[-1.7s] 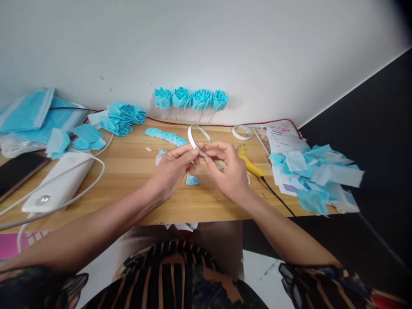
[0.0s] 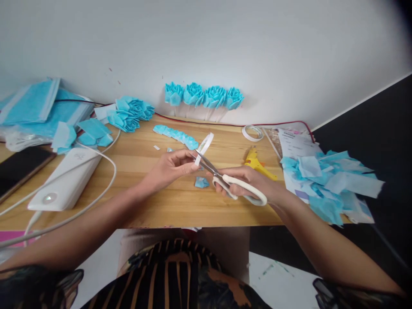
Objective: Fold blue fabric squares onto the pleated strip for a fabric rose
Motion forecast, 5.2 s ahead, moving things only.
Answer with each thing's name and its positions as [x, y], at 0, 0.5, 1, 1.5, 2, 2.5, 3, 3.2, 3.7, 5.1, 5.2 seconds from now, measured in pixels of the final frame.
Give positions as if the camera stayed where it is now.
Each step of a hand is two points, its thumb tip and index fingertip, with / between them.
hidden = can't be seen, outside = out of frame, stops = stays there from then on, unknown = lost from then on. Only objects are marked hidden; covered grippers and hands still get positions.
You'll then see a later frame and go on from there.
thin white tape roll: [205, 146] [207, 148] [209, 157] [200, 145] [200, 148] [205, 148] [206, 147] [206, 147] [207, 150] stops
white-handled scissors: [223, 179] [223, 175] [223, 177] [221, 199] [227, 186] stops
small white tape piece: hidden hidden [198, 163] [195, 185] [202, 174] [201, 171] [202, 169] [203, 169] [203, 169] [200, 171] [201, 172]
left hand: [203, 166]/[202, 164] [204, 168]/[203, 167] [201, 164]/[194, 175] [195, 153]/[194, 166] [194, 160]/[195, 171] [201, 170]/[197, 173] [203, 173]/[200, 172] [201, 168]/[201, 171] [201, 165]/[200, 174] stops
right hand: [224, 191]/[208, 183] [224, 187]/[209, 182] [220, 192]/[205, 180] [225, 222]/[207, 201] [238, 200]/[209, 191] [236, 195]/[208, 189] [234, 192]/[211, 191] [235, 192]/[211, 190] [243, 197]/[209, 190] [232, 193]/[208, 191] [234, 195]/[209, 192]

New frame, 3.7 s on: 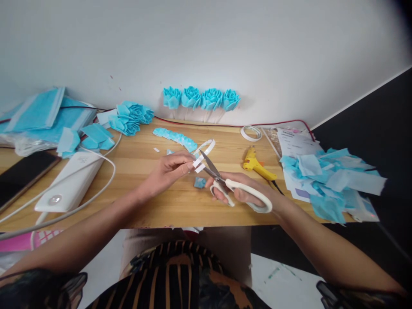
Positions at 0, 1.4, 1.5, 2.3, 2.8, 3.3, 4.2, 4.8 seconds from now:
thin white tape roll: [204, 150] [202, 152] [203, 152] [212, 153] [233, 145] [232, 152] stops
white-handled scissors: [224, 183] [222, 183] [222, 183] [229, 186] [267, 179] [246, 180] [233, 164] [231, 169]
small white tape piece: [200, 168] [197, 171] [198, 172] [209, 177] [261, 159] [235, 162] [218, 158] [222, 157]
small white tape piece: [197, 162] [193, 166] [193, 166] [204, 171] [261, 151] [233, 156] [206, 158] [202, 154]
left hand: [198, 165]/[198, 174] [198, 166]/[196, 177] [197, 167]/[198, 177] [212, 155]/[208, 164] [233, 145]/[228, 147] [235, 158]/[227, 162] [207, 158]/[200, 165] [202, 155]/[195, 161]
right hand: [237, 195]/[207, 189] [228, 191]/[206, 190] [229, 192]/[207, 191] [228, 207]/[215, 198] [284, 188]/[249, 178] [255, 184]/[231, 182] [237, 162]/[234, 167] [229, 190]/[232, 181]

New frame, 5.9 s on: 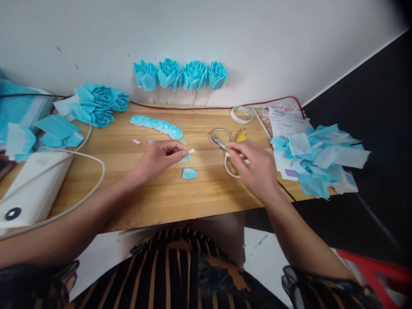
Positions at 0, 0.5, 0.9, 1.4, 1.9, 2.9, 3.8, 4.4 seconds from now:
small white tape piece: [191, 151] [186, 131] [183, 130] [179, 137] hidden hidden hidden hidden
left hand: [188, 153]/[185, 158] [180, 137]/[185, 135] [160, 134]/[171, 135] [165, 140]/[170, 142] [165, 137]/[173, 142] [169, 139]/[175, 141] [166, 138]/[174, 141] [162, 127]/[165, 134]
right hand: [231, 151]/[224, 148] [190, 131]/[189, 137] [189, 127]/[189, 131] [184, 133]/[183, 137] [182, 134]/[182, 140] [193, 127]/[186, 126] [194, 131]/[185, 126] [182, 125]/[184, 126]

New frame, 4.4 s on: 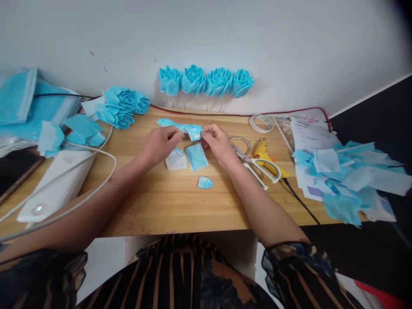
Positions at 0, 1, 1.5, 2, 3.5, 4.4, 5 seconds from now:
left hand: [181, 134]/[183, 140] [183, 142]/[184, 144] [186, 142]/[183, 149] [184, 139]/[181, 147] [184, 143]/[183, 150] [185, 141]/[183, 149] [183, 138]/[180, 144]
right hand: [201, 132]/[202, 133] [191, 137]/[192, 126] [190, 141]/[191, 124] [201, 135]/[199, 128] [193, 141]/[192, 147] [195, 141]/[193, 147] [233, 195]/[246, 209]

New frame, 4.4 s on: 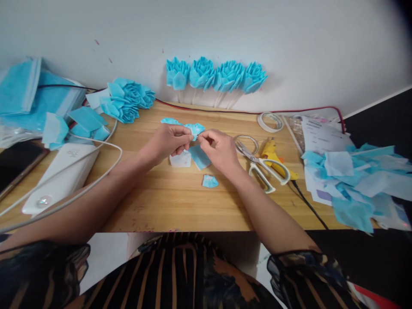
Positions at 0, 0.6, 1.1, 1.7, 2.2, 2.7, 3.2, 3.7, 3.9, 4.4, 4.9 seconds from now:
small folded blue fabric petal: [210, 181] [210, 181] [210, 181] [210, 179] [197, 141] [196, 136] stops
left hand: [191, 138]/[188, 146] [189, 134]/[185, 141] [190, 134]/[185, 140] [188, 134]/[186, 141] [188, 135]/[185, 143] [186, 135]/[185, 141] [186, 134]/[185, 141] stops
right hand: [201, 138]/[198, 145] [240, 196]/[252, 211] [230, 186]/[233, 195] [218, 176]/[216, 178] [203, 140]/[204, 129] [203, 136]/[205, 126] [203, 135]/[203, 125] [202, 135]/[201, 125] [208, 127]/[202, 122] [214, 132]/[209, 133] [207, 127]/[205, 116]

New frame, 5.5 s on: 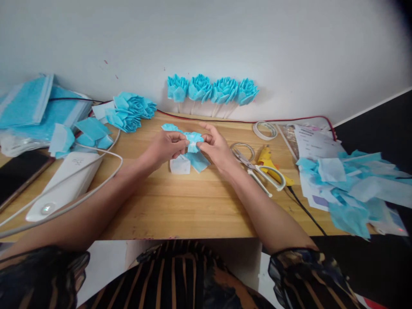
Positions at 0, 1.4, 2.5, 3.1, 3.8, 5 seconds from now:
small folded blue fabric petal: [194, 146] [206, 144] hidden hidden hidden hidden
flat blue fabric square: [198, 160] [198, 160] [198, 160] [216, 179] hidden [211, 193]
left hand: [189, 143]/[185, 150] [184, 144]/[191, 146] [198, 145]/[195, 150] [205, 188]/[198, 197] unknown
right hand: [196, 145]/[197, 124] [216, 144]/[209, 138] [213, 137]/[209, 138] [210, 144]/[207, 149] [214, 245]/[207, 207] [246, 153]/[241, 155]

